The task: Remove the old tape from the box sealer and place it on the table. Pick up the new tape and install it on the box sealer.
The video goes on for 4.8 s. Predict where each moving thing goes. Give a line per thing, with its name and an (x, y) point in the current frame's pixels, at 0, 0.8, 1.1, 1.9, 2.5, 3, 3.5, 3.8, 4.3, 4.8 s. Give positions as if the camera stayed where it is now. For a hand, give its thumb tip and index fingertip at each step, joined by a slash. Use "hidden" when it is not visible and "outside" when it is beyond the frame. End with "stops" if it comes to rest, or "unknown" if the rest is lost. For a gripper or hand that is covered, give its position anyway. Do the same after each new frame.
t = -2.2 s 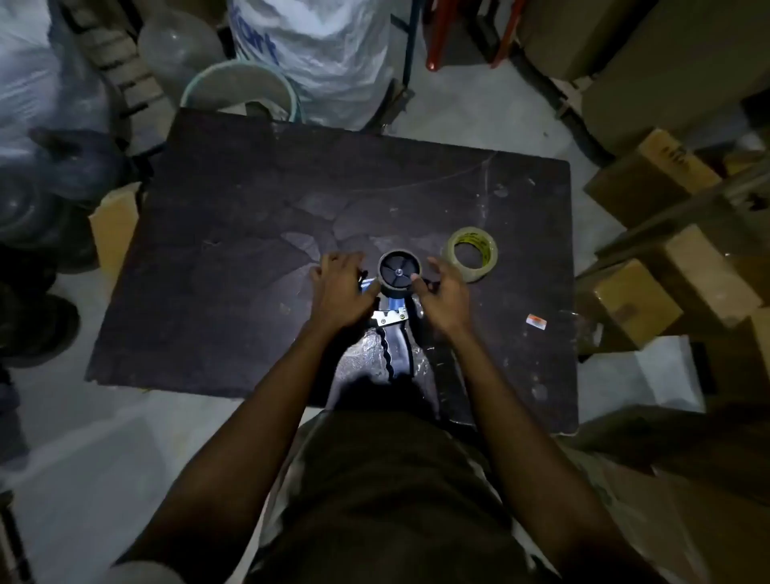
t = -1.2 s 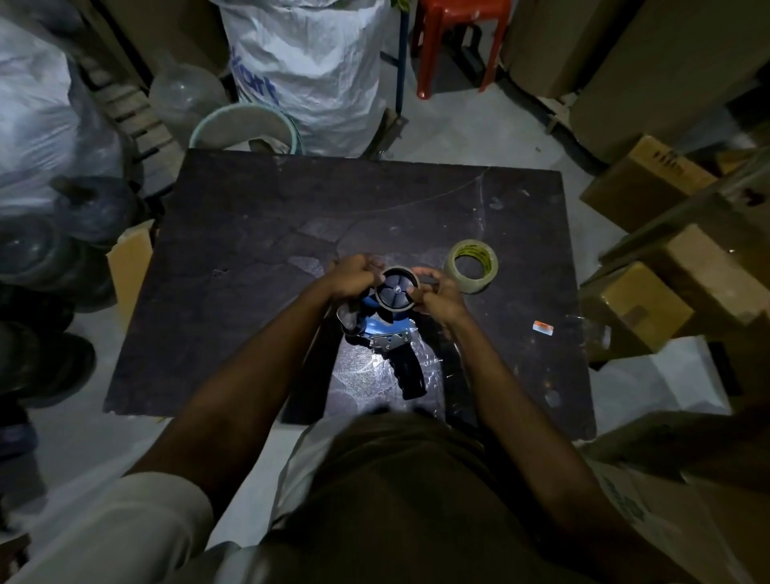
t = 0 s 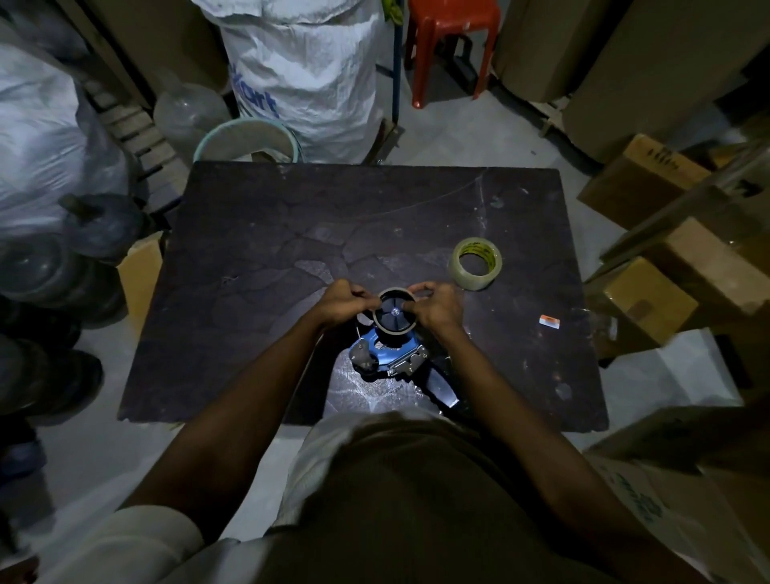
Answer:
nearly empty tape core: (395, 312) (398, 309) (401, 308) (432, 297) (489, 303) (500, 311) (511, 318) stops
full yellowish tape roll: (476, 263) (476, 263) (476, 263) (476, 263) (476, 263) (478, 261) (471, 249) (448, 236) (416, 253) (405, 271)
left hand: (377, 307)/(375, 306) (383, 305)/(381, 305) (387, 305)/(386, 305) (416, 281)/(418, 284) (481, 290)/(485, 289) (444, 276)/(445, 271) (424, 264)/(428, 255) (433, 247)/(432, 224) (404, 255)/(392, 237) (383, 282)/(381, 256)
right hand: (401, 309)/(408, 297) (404, 305)/(427, 280) (409, 304)/(435, 275) (415, 320)/(440, 273) (477, 315)/(505, 288) (464, 279)/(501, 249) (452, 264)/(492, 226) (450, 236)/(468, 232) (420, 257)/(425, 251) (398, 283)/(404, 274)

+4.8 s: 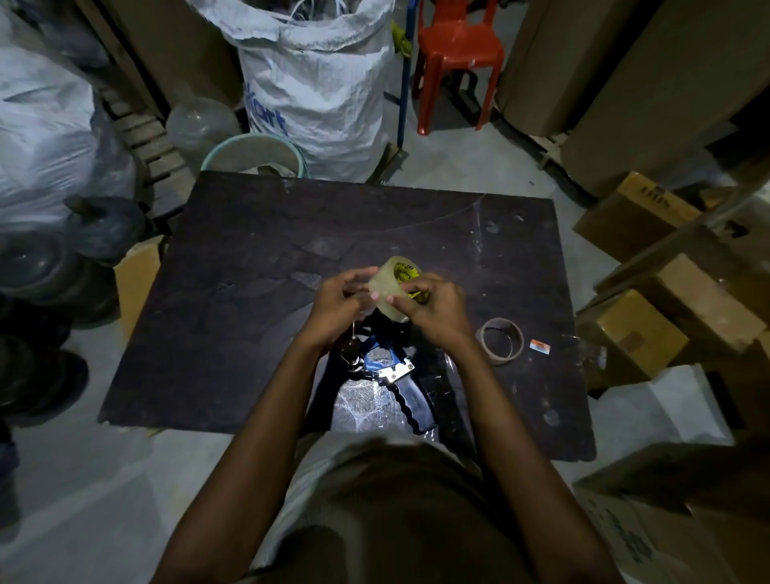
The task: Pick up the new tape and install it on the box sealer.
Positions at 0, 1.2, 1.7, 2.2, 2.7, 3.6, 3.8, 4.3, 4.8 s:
full yellowish tape roll: (398, 288) (395, 296) (397, 283) (399, 290) (391, 304) (394, 317) (392, 322) stops
left hand: (375, 296)/(376, 272) (389, 316)/(380, 281) (392, 285)/(388, 309) (390, 292)/(373, 295) (376, 299)/(367, 304) (383, 303)/(376, 307) (383, 309)/(375, 314) (383, 322)/(378, 316) (366, 348)/(375, 321)
right hand: (390, 298)/(397, 290) (387, 298)/(394, 274) (386, 329)/(415, 254) (368, 305)/(421, 280) (372, 331)/(415, 293) (373, 344)/(416, 313) (373, 349)/(413, 316) (374, 349)/(415, 315) (365, 345)/(411, 307)

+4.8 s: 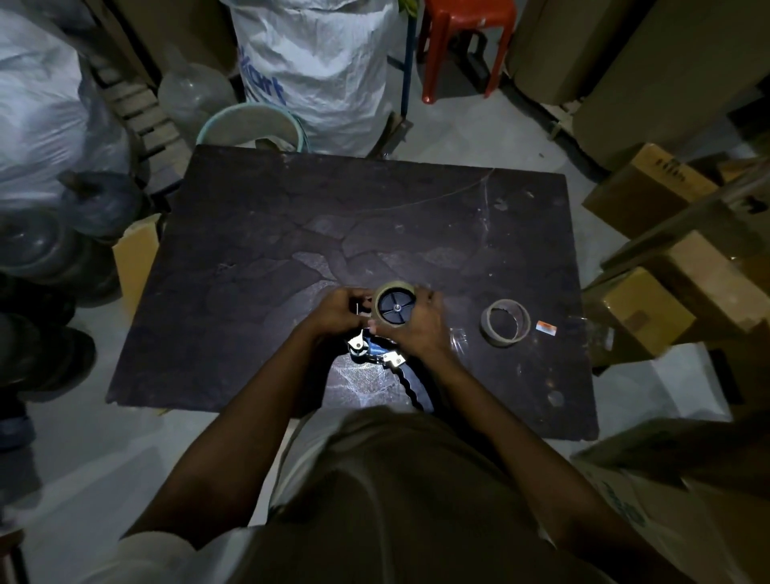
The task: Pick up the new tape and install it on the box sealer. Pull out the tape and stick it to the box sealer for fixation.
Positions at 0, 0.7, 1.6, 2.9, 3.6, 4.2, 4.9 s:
blue and black tape dispenser gun: (384, 353) (385, 355) (387, 357) (402, 369) (417, 381) (414, 369) (404, 364)
full yellowish tape roll: (396, 306) (395, 305) (393, 304) (397, 314) (406, 319) (403, 314) (402, 311)
left hand: (370, 330)/(379, 302) (365, 326)/(369, 308) (373, 322)/(340, 321) (375, 362)/(372, 363) (383, 357)/(378, 356) (400, 339)/(378, 325) (387, 338)/(378, 331)
right hand: (369, 327)/(416, 288) (370, 328)/(419, 293) (375, 332)/(404, 283) (409, 401)/(403, 345) (404, 405)/(410, 342) (408, 359)/(411, 329) (406, 349)/(404, 319)

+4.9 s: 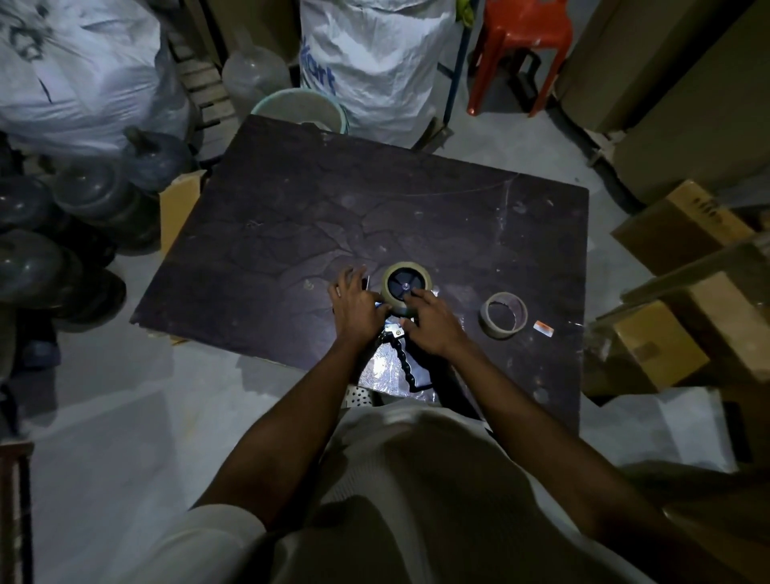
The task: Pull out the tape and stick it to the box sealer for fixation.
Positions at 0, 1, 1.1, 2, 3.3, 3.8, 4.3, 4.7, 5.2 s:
left hand: (388, 308)/(381, 302) (387, 310)/(383, 310) (386, 309)/(382, 312) (398, 320)/(381, 309) (411, 313)/(382, 306) (386, 311)/(380, 314) (391, 309)/(389, 312) (389, 310)/(384, 313) (376, 319)/(372, 321)
right hand: (404, 320)/(407, 295) (392, 347)/(421, 303) (391, 348)/(421, 302) (395, 346)/(420, 308) (392, 346)/(421, 303) (393, 344)/(420, 297) (393, 344)/(420, 299) (395, 343)/(423, 297) (393, 345)/(421, 305)

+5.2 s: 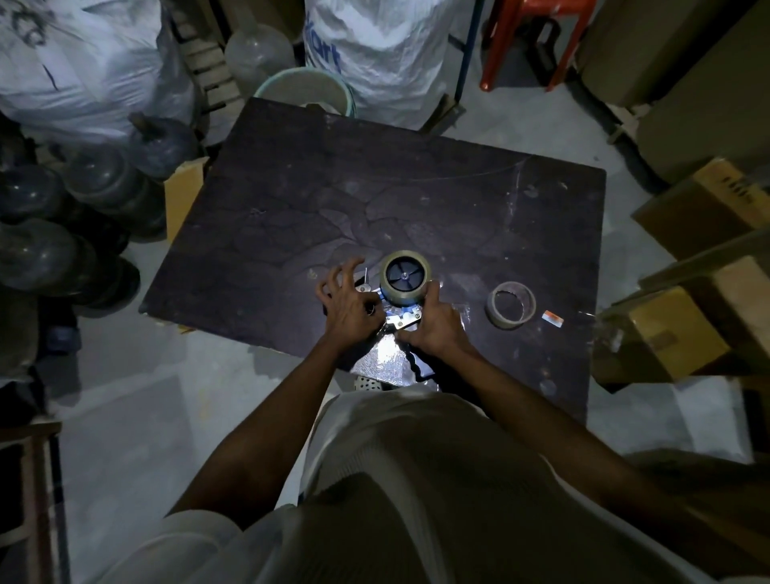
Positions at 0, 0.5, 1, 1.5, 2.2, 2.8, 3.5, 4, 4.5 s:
blue and black tape dispenser gun: (403, 315) (402, 316) (399, 317) (421, 299) (424, 299) (424, 298) (421, 298) stops
full yellowish tape roll: (405, 277) (404, 276) (397, 279) (440, 264) (439, 263) (439, 262) (438, 263) stops
left hand: (379, 310)/(375, 311) (380, 319)/(373, 321) (375, 328)/(370, 325) (362, 321)/(354, 328) (413, 285)/(406, 292) (409, 290)/(398, 293) (399, 292)/(386, 297) (374, 304)/(366, 307) (368, 318)/(361, 321)
right hand: (396, 335)/(425, 296) (399, 336)/(425, 298) (393, 338)/(423, 298) (414, 316)/(443, 289) (414, 316)/(439, 295) (418, 318)/(425, 292) (416, 317)/(443, 291) (415, 317)/(432, 290) (408, 320)/(431, 292)

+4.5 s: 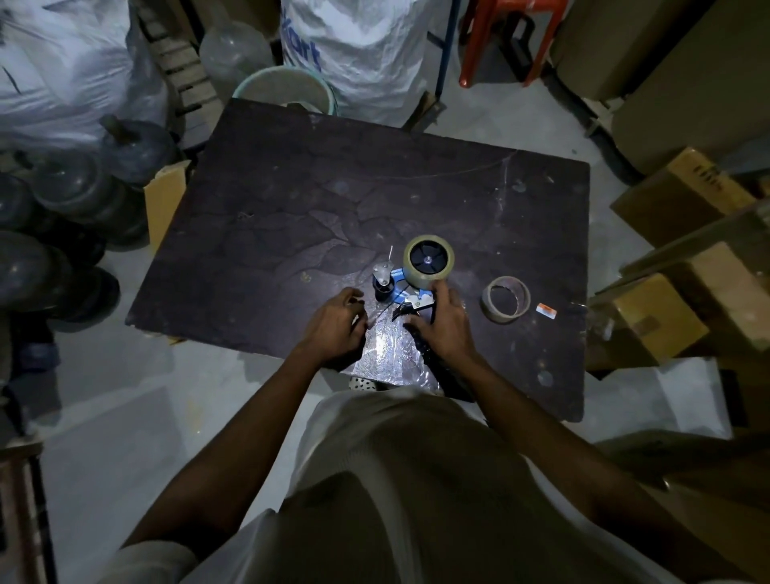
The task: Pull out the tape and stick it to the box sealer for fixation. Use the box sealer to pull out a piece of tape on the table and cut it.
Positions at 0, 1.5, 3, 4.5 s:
blue and black tape dispenser gun: (415, 300) (412, 301) (404, 297) (385, 463)
full yellowish tape roll: (428, 260) (418, 263) (415, 259) (431, 406)
left hand: (367, 319)/(359, 323) (352, 316)/(352, 316) (343, 287)/(350, 297) (338, 362)/(337, 375)
right hand: (406, 319)/(427, 290) (388, 308)/(437, 293) (432, 277)/(394, 308) (394, 455)/(369, 495)

